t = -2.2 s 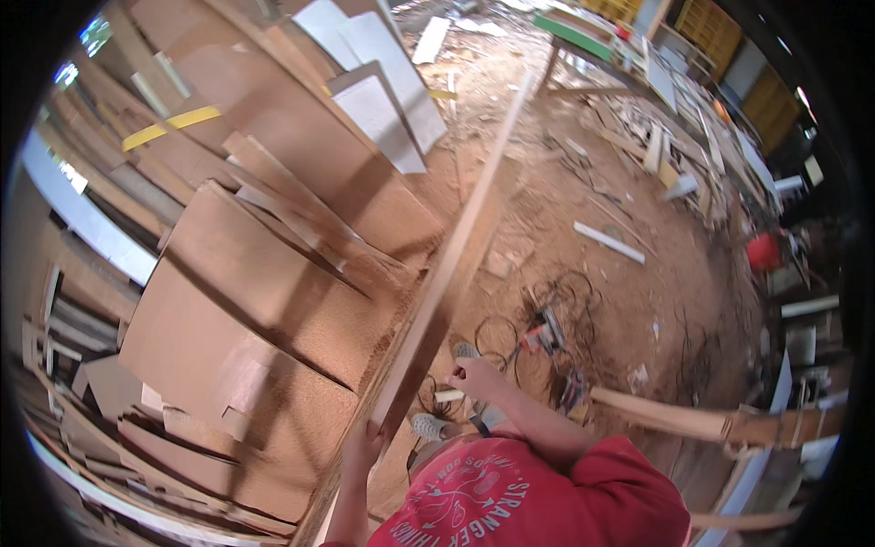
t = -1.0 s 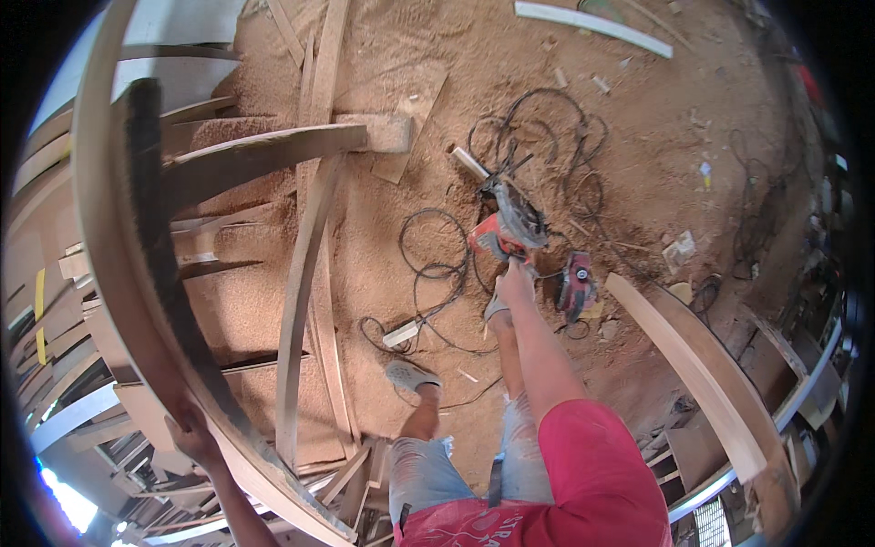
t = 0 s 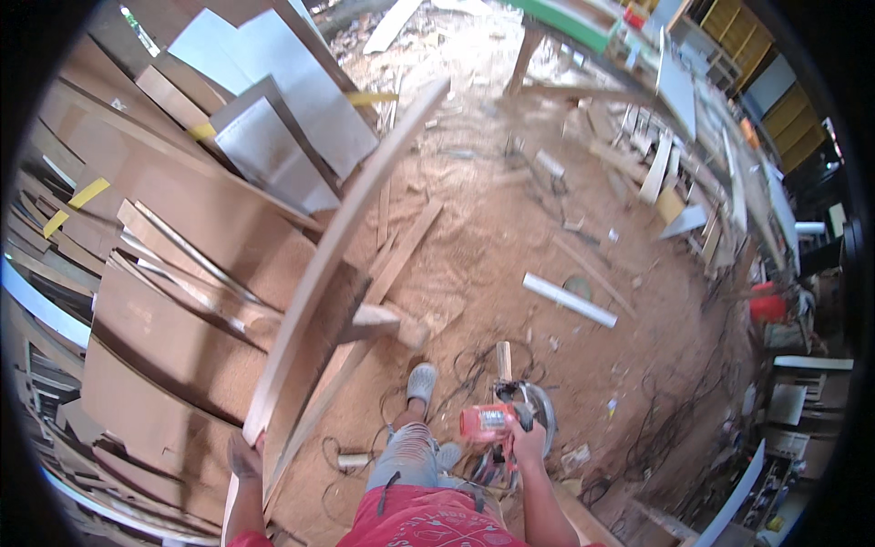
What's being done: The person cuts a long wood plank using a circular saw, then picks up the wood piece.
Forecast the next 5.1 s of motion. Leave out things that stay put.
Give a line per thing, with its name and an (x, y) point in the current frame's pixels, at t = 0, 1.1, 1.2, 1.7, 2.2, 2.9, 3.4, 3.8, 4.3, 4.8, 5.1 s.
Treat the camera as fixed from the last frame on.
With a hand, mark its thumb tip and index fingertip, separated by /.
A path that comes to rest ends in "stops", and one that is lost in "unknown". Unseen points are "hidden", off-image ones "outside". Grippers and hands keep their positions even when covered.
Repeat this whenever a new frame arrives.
long wooden plank: (280, 358) (332, 247) (333, 236) (324, 292) (316, 308) (318, 317) (339, 241) (342, 227) (341, 217) (338, 223) (330, 231)
red circular saw: (511, 417) (596, 114) (582, 86) (535, 30) (472, 29) (460, 37) (460, 31) (487, 25) (490, 37) (487, 47) (483, 49)
left hand: (265, 429)/(246, 433) (426, 202)/(387, 184) (451, 150)/(413, 130) (462, 124)/(445, 128) (461, 129)/(444, 128) (463, 123)/(448, 122) (430, 128)/(402, 142) (425, 160)/(404, 180) (425, 153)/(405, 176) (421, 145)/(379, 191) (421, 143)/(375, 188)
right hand: (511, 422)/(513, 426) (606, 133)/(605, 142) (598, 102)/(599, 111) (546, 31)/(552, 36) (479, 19)/(486, 24) (465, 24)/(469, 32) (480, 26)/(474, 34) (512, 20)/(498, 28) (517, 47)/(503, 50) (512, 49)/(502, 50) (507, 50)/(499, 51)

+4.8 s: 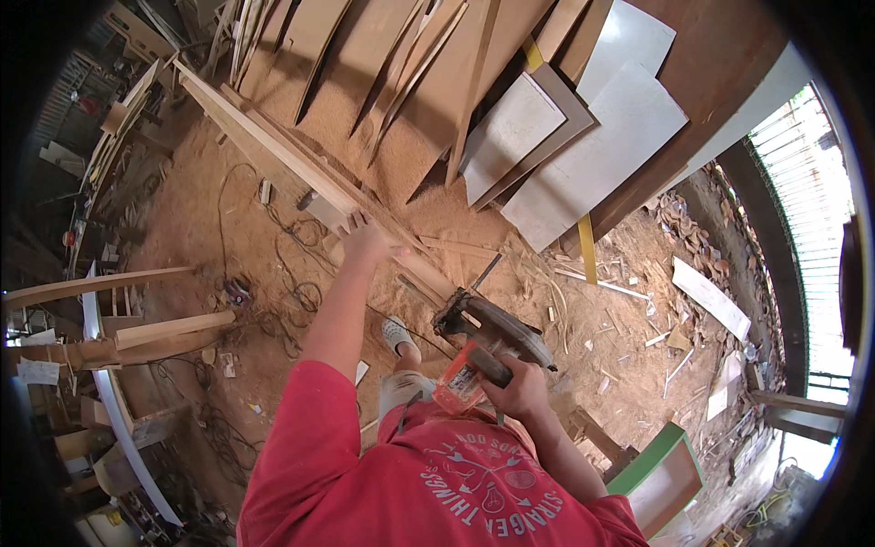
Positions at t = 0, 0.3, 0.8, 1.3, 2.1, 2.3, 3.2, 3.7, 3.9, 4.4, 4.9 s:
long wooden plank: (308, 175) (300, 169) (298, 170) (292, 161) (293, 167) (288, 167) (294, 172) stops
red circular saw: (485, 345) (478, 336) (473, 330) (465, 325) (452, 317) (447, 313) (425, 294) (421, 288) (417, 283) (407, 273) (401, 268)
left hand: (406, 254)/(358, 210) (406, 254)/(360, 207) (404, 254)/(373, 216) (407, 256)/(375, 218) (407, 255)/(377, 216) (399, 247)/(374, 217) (379, 237)/(378, 231) (365, 234)/(371, 230) (363, 234)/(370, 228) (331, 196)/(320, 183) (314, 184)/(310, 174)
right hand: (482, 378)/(495, 368) (476, 369)/(490, 362) (469, 366)/(480, 356) (460, 364)/(473, 350) (445, 355)/(460, 344) (437, 354)/(453, 340) (412, 337)/(425, 320) (396, 325)/(409, 310) (391, 321)/(405, 306) (378, 315)/(391, 298) (367, 306)/(383, 293)

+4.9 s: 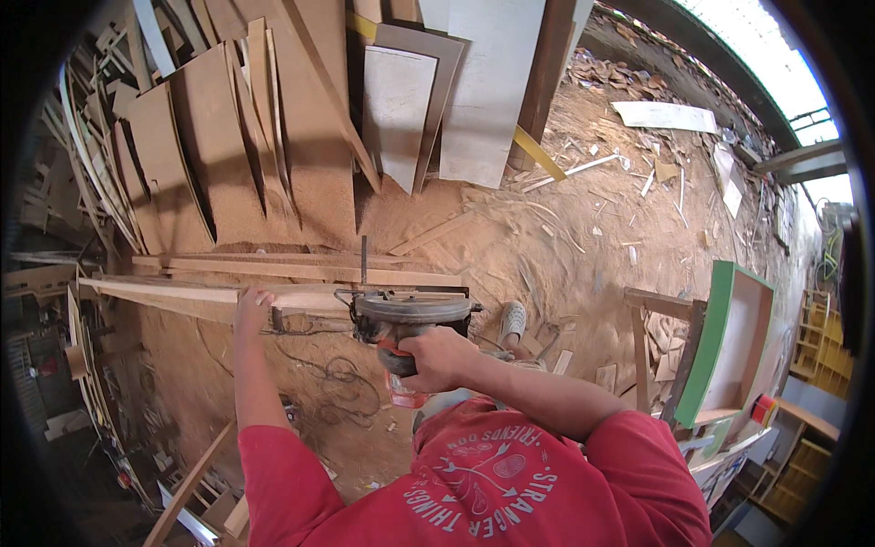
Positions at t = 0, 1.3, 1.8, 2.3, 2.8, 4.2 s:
long wooden plank: (253, 297) (238, 299) (237, 301) (241, 299) (235, 295) (222, 291)
red circular saw: (407, 324) (354, 317) (339, 319) (319, 318) (303, 315) (266, 313)
left hand: (273, 295)/(262, 288) (264, 297)/(257, 290) (258, 299)/(256, 291) (257, 296)/(262, 289) (253, 294)/(256, 277) (226, 290)/(222, 285)
right hand: (406, 380)/(410, 356) (339, 374)/(336, 363) (324, 373)/(320, 363) (310, 369)/(299, 352) (291, 358)/(289, 341) (268, 356)/(280, 341)

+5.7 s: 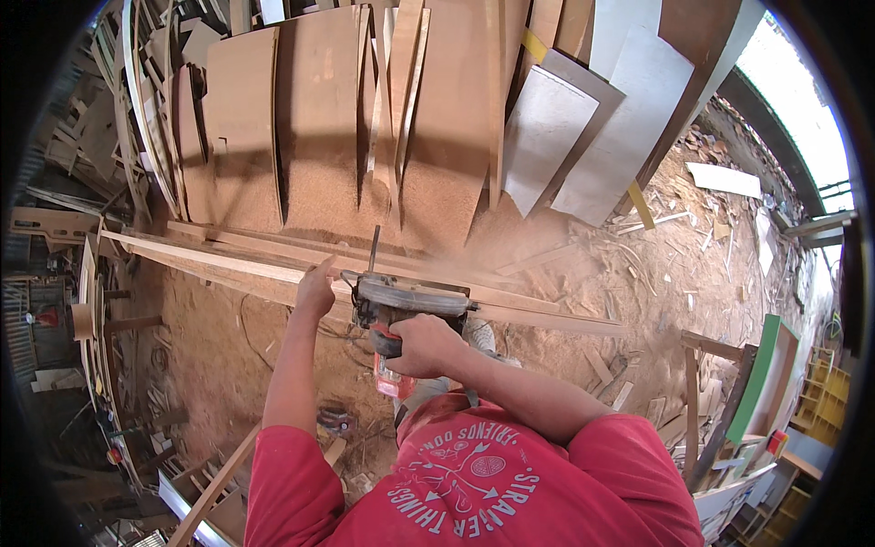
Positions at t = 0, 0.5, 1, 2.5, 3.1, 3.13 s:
long wooden plank: (335, 287) (317, 281) (323, 280) (283, 275) (281, 267) (280, 268)
red circular saw: (406, 312) (378, 309) (373, 308) (304, 297) (287, 292) (286, 290)
left hand: (327, 281)/(334, 257) (318, 287)/(328, 251) (286, 275)/(290, 269) (275, 256)/(282, 244) (239, 259)/(235, 253) (240, 259)/(236, 253)
right hand: (393, 364)/(391, 338) (366, 355)/(378, 338) (375, 355)/(388, 339) (291, 339)/(302, 320) (284, 334)/(298, 318) (285, 333)/(299, 318)

